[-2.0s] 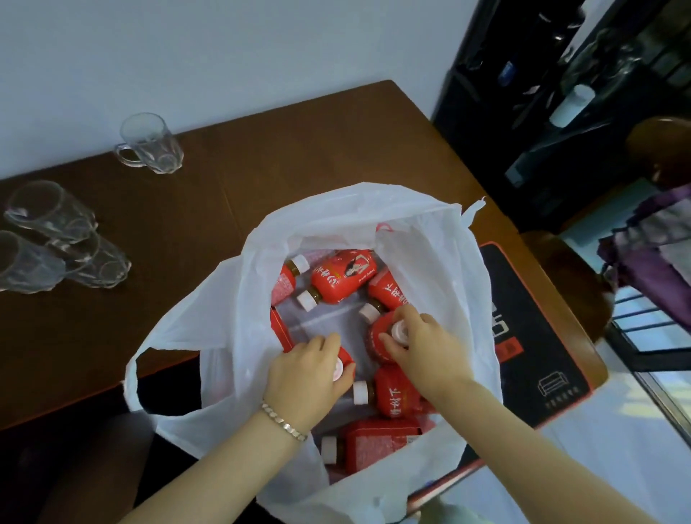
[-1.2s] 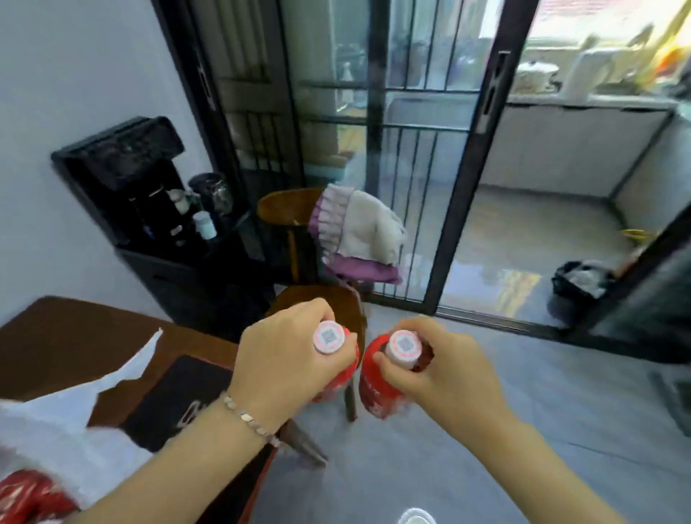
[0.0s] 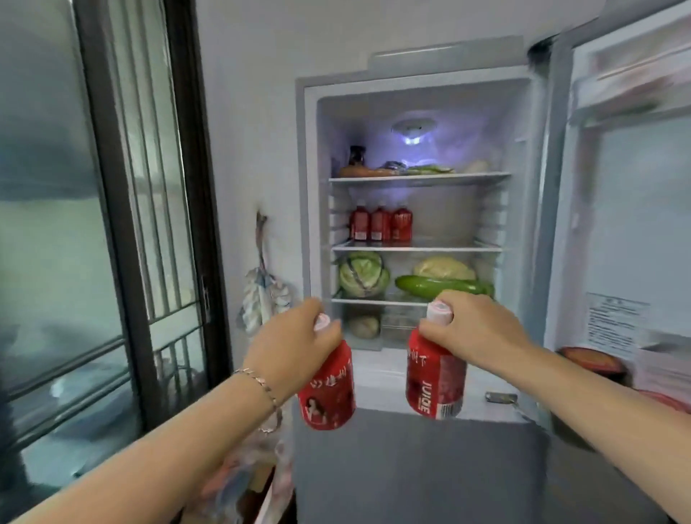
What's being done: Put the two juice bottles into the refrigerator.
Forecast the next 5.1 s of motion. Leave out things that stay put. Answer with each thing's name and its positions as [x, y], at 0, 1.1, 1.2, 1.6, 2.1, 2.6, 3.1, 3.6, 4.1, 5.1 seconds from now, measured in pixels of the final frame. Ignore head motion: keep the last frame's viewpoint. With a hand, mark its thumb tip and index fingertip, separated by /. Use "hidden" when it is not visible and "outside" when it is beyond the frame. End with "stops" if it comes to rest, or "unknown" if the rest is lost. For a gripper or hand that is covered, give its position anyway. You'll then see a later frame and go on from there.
red juice bottle: [436, 367] [431, 226] [431, 224] [423, 224] [424, 224] [424, 224] [424, 224] [424, 224] [424, 224] hidden
red juice bottle: [325, 378] [383, 220] [382, 221] [380, 222] [414, 220] [450, 225] [446, 221] [447, 222] [447, 222] hidden
left hand: [340, 311]/[320, 326] [385, 186]/[380, 194] [383, 189]/[378, 195] [384, 191]/[379, 198] [413, 194]/[406, 196] [394, 238]/[394, 244] [396, 237]/[395, 242] [394, 238]/[392, 244] [368, 256]/[364, 258] unknown
right hand: [416, 321]/[431, 322] [416, 223]/[435, 212] [418, 221]/[437, 209] [421, 235]/[433, 218] [400, 230]/[411, 205] [433, 222]/[456, 215] [422, 237]/[461, 218] [427, 239]/[433, 239] [392, 259]/[393, 262] unknown

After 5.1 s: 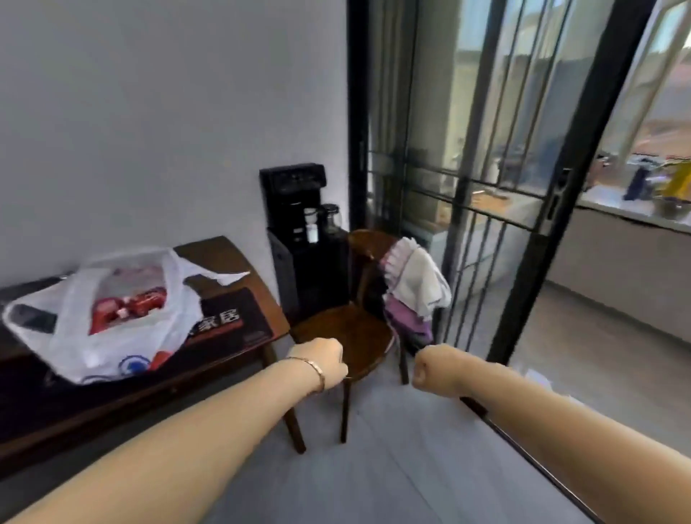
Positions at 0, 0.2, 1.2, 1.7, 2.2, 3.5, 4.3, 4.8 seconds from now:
red juice bottle: hidden hidden hidden [152, 291] [137, 302] [199, 251] outside hidden
red juice bottle: hidden hidden [129, 286] [123, 282] [132, 293] [171, 234] [667, 391] hidden
left hand: [342, 360]/[338, 364] [231, 348]/[229, 355] [102, 309]/[104, 316] [112, 304]/[116, 300] [125, 313]/[123, 313] [183, 237]/[182, 234] outside unknown
right hand: [414, 378]/[424, 385] [293, 339]/[298, 340] [142, 299]/[136, 301] [155, 307]/[150, 307] [133, 302]/[144, 302] [198, 249]/[210, 248] outside unknown

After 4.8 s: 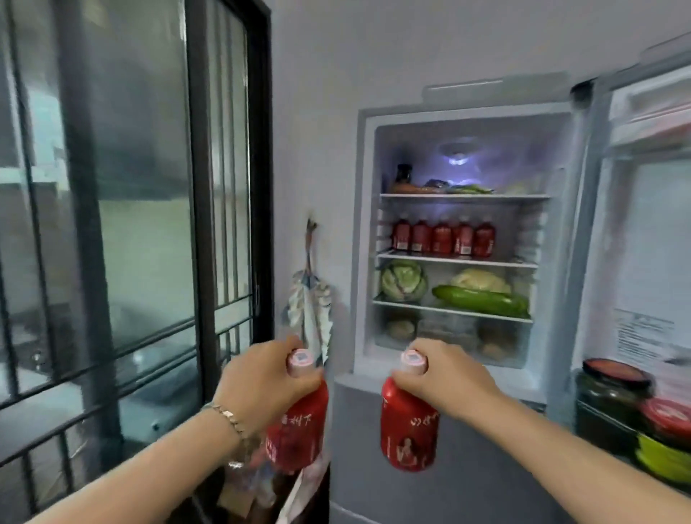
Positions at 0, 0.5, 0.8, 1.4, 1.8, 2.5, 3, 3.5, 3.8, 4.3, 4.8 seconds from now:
red juice bottle: [409, 418] [455, 259] [445, 234] [419, 236] [401, 234] [401, 233] [401, 233] [401, 233] [401, 233] [401, 233] hidden
red juice bottle: [297, 418] [392, 279] [394, 254] [396, 249] [397, 250] [440, 234] [422, 235] [422, 235] [422, 235] hidden hidden
left hand: [323, 365]/[298, 366] [403, 250]/[390, 255] [405, 228]/[393, 232] [409, 228]/[398, 227] [408, 229]/[397, 229] [416, 237]/[415, 235] [413, 247]/[415, 247] [413, 247]/[414, 250] [409, 251]/[410, 250] [325, 370]/[321, 382] unknown
right hand: [389, 371]/[407, 372] [451, 232]/[457, 234] [440, 209]/[451, 211] [412, 240]/[420, 229] [396, 242]/[406, 224] [427, 235]/[440, 218] [409, 235]/[427, 225] [420, 248]/[426, 250] [421, 253]/[421, 252] [370, 372]/[376, 374] unknown

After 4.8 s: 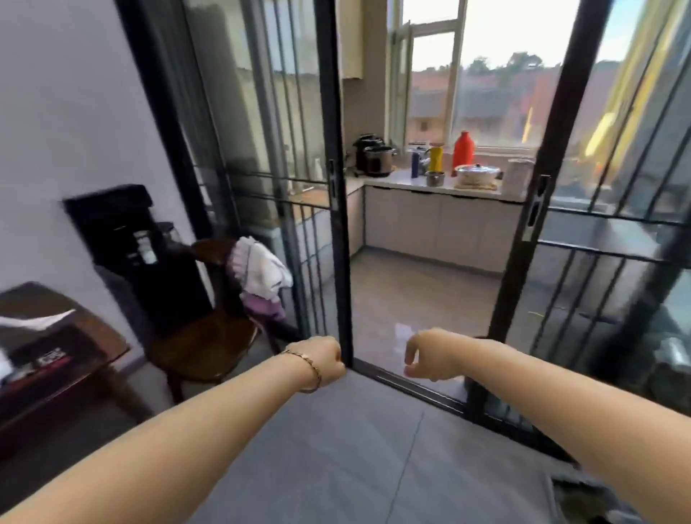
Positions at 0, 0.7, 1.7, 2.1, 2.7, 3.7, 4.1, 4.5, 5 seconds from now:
left hand: [341, 360]/[337, 365] outside outside outside outside outside outside outside outside
right hand: [404, 366]/[411, 365] outside outside outside outside outside outside outside outside

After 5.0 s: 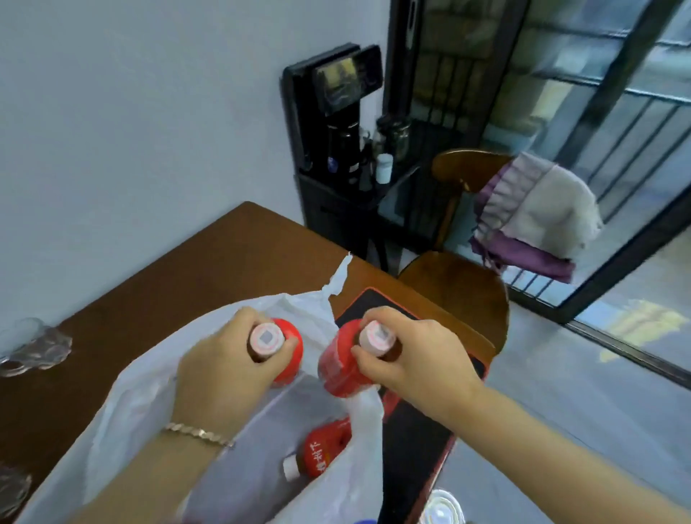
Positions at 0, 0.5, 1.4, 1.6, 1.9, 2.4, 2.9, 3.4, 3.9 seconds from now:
red juice bottle: [352, 359] outside hidden hidden hidden hidden hidden hidden hidden
red juice bottle: [278, 349] outside hidden hidden hidden hidden hidden hidden hidden
left hand: [298, 342]/[272, 331] outside unknown
right hand: [345, 350]/[349, 314] outside unknown

